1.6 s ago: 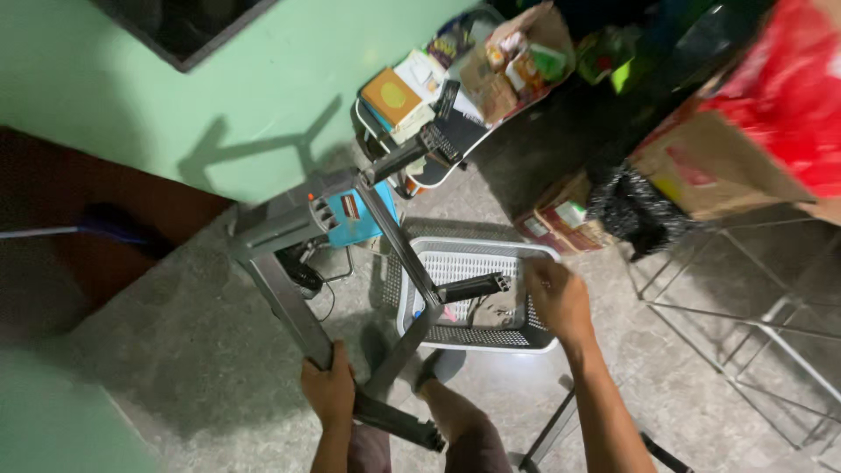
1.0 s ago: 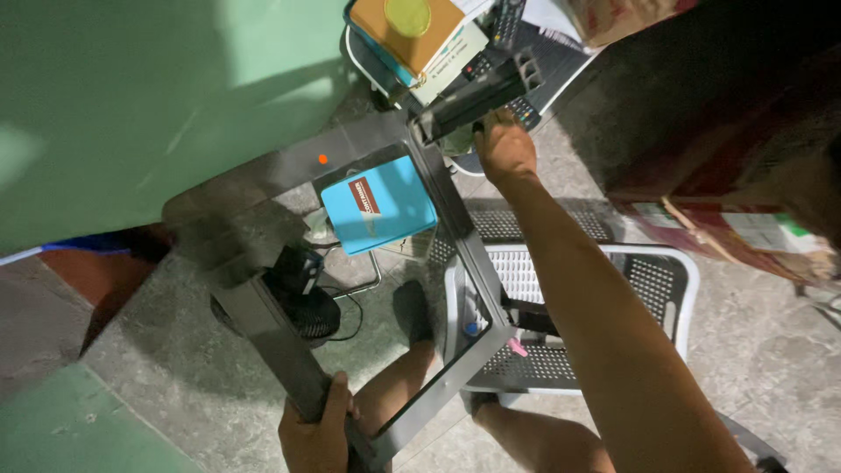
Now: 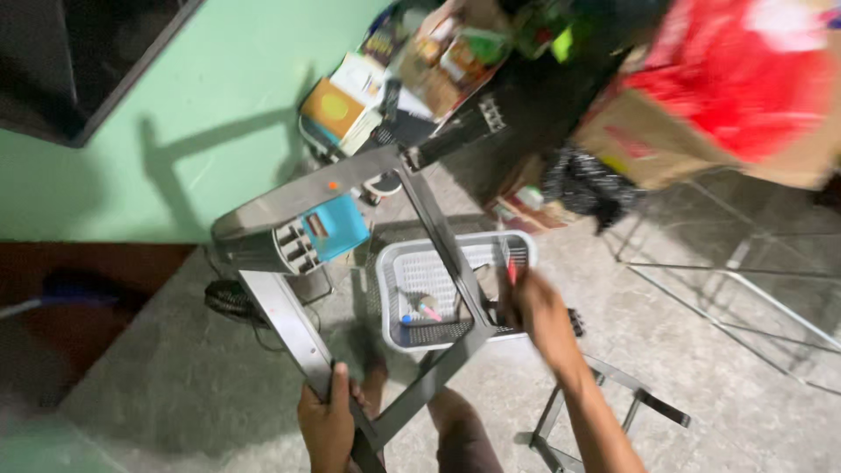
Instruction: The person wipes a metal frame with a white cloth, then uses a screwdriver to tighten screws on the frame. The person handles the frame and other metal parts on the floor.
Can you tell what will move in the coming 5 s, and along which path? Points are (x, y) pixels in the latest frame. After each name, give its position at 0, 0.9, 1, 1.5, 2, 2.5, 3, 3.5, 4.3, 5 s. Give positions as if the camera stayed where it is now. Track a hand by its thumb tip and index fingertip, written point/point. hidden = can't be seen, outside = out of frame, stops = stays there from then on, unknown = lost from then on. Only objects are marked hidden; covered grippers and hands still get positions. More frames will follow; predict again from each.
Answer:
dark grey four-legged frame: (357, 282) (610, 368) (646, 398) outside outside outside outside outside outside outside
red-handled screwdriver: (511, 271) outside outside hidden hidden hidden outside outside outside outside
left hand: (341, 366)/(343, 376) (527, 360)/(518, 371) (563, 378)/(552, 385) outside outside outside outside outside outside outside
right hand: (526, 281)/(514, 299) outside outside outside outside outside outside outside outside outside

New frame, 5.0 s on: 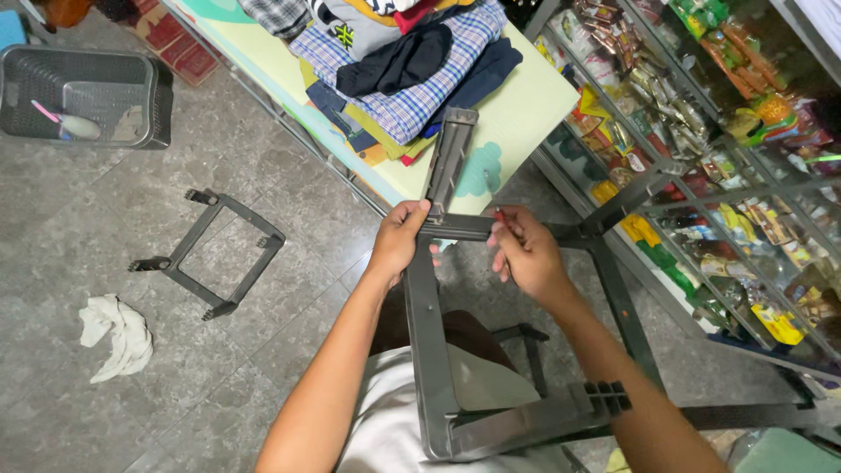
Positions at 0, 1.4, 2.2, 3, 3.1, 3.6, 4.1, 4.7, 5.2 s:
dark grey four-legged frame: (536, 328) (505, 315) (504, 316) (510, 310) (508, 312) (510, 316) (511, 321) (514, 322) (517, 325)
red-handled screwdriver: (499, 214) (366, 226) (437, 250) (452, 241) (447, 244) (438, 246) (445, 252) (447, 244) (447, 251)
left hand: (426, 202)/(432, 214) (345, 205)/(372, 210) (424, 268)/(418, 215) (386, 216)/(375, 201) (390, 217)/(386, 208) (390, 220)/(393, 215) (394, 223)/(396, 213) (411, 218)/(400, 213) (408, 222)/(405, 227)
right hand: (497, 230)/(491, 221) (443, 254)/(445, 241) (447, 264)/(442, 240) (460, 251)/(447, 232) (457, 254)/(445, 236) (451, 264)/(440, 242) (448, 260)/(440, 241) (447, 254)/(432, 236) (451, 260)/(429, 241)

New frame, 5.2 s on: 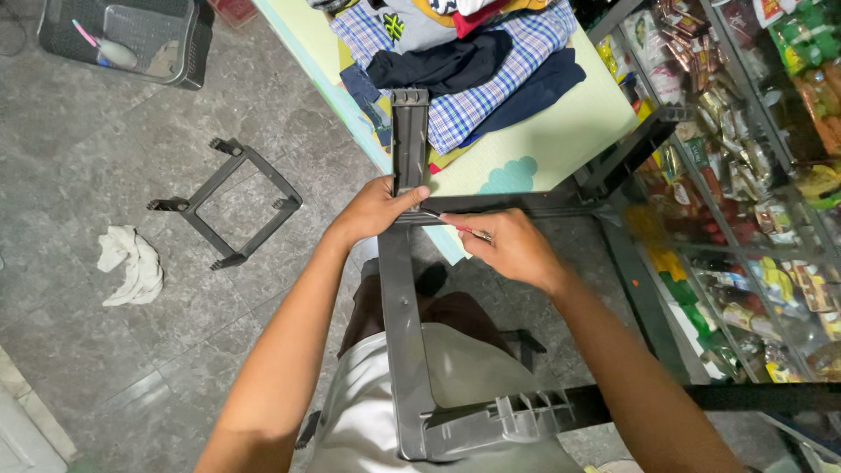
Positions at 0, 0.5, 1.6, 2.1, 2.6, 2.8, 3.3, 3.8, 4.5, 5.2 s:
dark grey four-legged frame: (519, 315) (518, 313) (525, 311) (507, 338) (223, 252) (45, 266) outside outside outside outside
red-handled screwdriver: (463, 227) (455, 230) (456, 235) (481, 240) (357, 202) (229, 240) outside outside outside outside
left hand: (427, 188)/(422, 193) (427, 185)/(422, 196) (427, 219)/(395, 200) (396, 215)/(397, 200) (24, 187)/(81, 168) outside outside outside outside outside
right hand: (466, 237)/(446, 213) (456, 238)/(439, 213) (461, 243)/(444, 220) (485, 256)/(486, 250) (352, 207)/(353, 221) (206, 238)/(214, 240) outside outside outside outside

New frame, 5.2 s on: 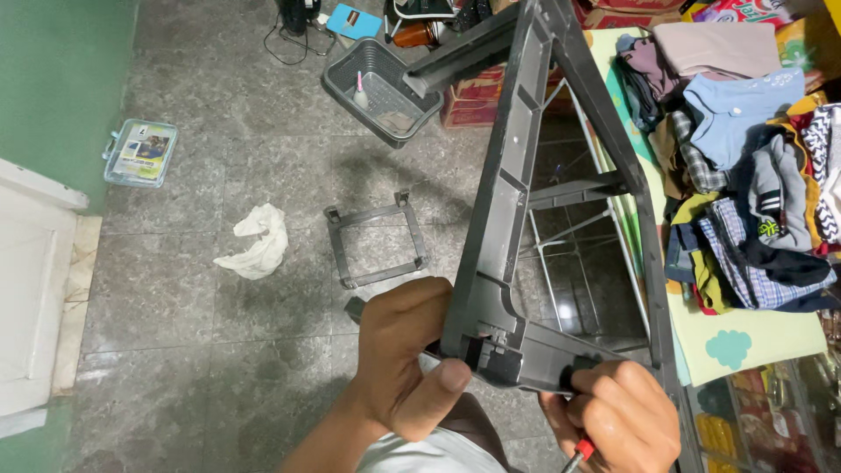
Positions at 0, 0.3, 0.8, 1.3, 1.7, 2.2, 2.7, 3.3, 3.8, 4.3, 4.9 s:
dark grey four-legged frame: (572, 217) (606, 236) (668, 248) (669, 249) (660, 260) (649, 310) (665, 328) (672, 281) (639, 252) (566, 215) (668, 245)
red-handled screwdriver: (582, 451) (566, 455) (562, 461) (559, 467) (580, 460) (548, 375) (536, 375) (514, 391) (503, 359) (473, 331) (505, 336)
left hand: (463, 370)/(474, 335) (437, 315)/(469, 303) (417, 339)/(459, 315) (436, 349)/(470, 311) (429, 341)/(466, 309) (429, 340)/(467, 314) (433, 359)/(470, 318) (465, 404)/(489, 317) (472, 346)/(461, 297) (453, 318)/(423, 288) (476, 307)/(481, 277)
right hand: (542, 381)/(586, 418) (538, 381)/(567, 407) (531, 405)/(560, 432) (529, 411)/(562, 441) (523, 409)/(576, 433) (493, 398)/(516, 383) (535, 395)/(534, 366) outside/(541, 415) (573, 429)/(520, 366) (544, 412)/(487, 342) (517, 420)/(516, 352)

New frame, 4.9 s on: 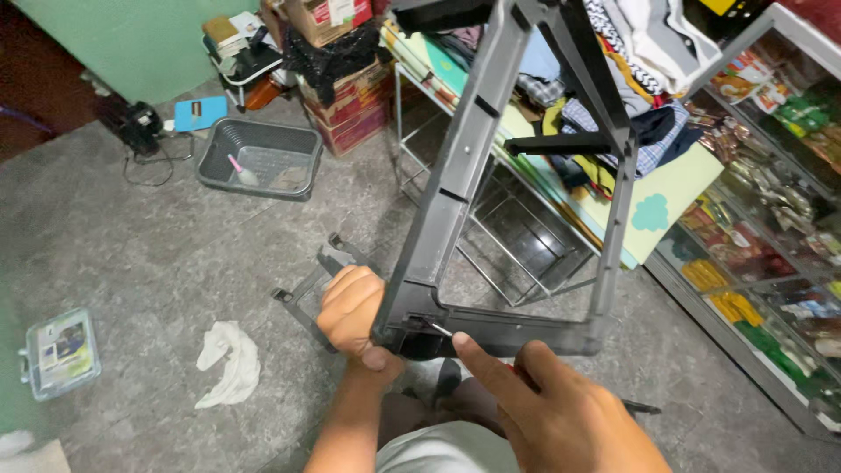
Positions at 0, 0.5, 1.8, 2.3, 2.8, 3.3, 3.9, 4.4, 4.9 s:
dark grey four-legged frame: (526, 197) (609, 251) outside outside outside outside outside outside outside
red-handled screwdriver: (453, 336) (528, 406) (584, 387) (518, 363) (497, 362) (502, 346) (504, 347) (512, 353) (507, 356)
left hand: (387, 354)/(398, 304) (394, 238)/(409, 241) (509, 259)/(518, 273) (528, 261)/(506, 269) (520, 298)/(483, 310) (502, 306)/(496, 316) (501, 309)/(500, 319) stops
right hand: (501, 404)/(469, 347) (493, 395)/(516, 382) (570, 356)/(562, 365) (505, 387)/(528, 343) (497, 388)/(506, 349) (510, 389)/(503, 350) (511, 384)/(509, 350) (513, 371)/(518, 351) (509, 387)/(510, 355)

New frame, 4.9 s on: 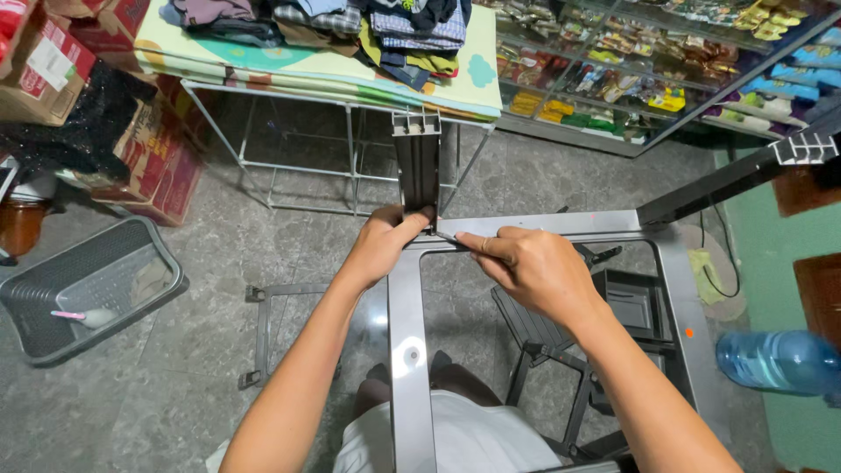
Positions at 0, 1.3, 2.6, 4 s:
dark grey four-legged frame: (545, 352) (520, 348) (533, 338) (482, 237)
red-handled screwdriver: (457, 242) (436, 248) (463, 238) (489, 348)
left hand: (424, 218)/(426, 225) (423, 222)/(420, 216) (416, 231)/(419, 214) (426, 284)/(464, 288)
right hand: (477, 261)/(459, 239) (451, 271)/(443, 244) (427, 225)/(428, 235) (453, 365)/(444, 343)

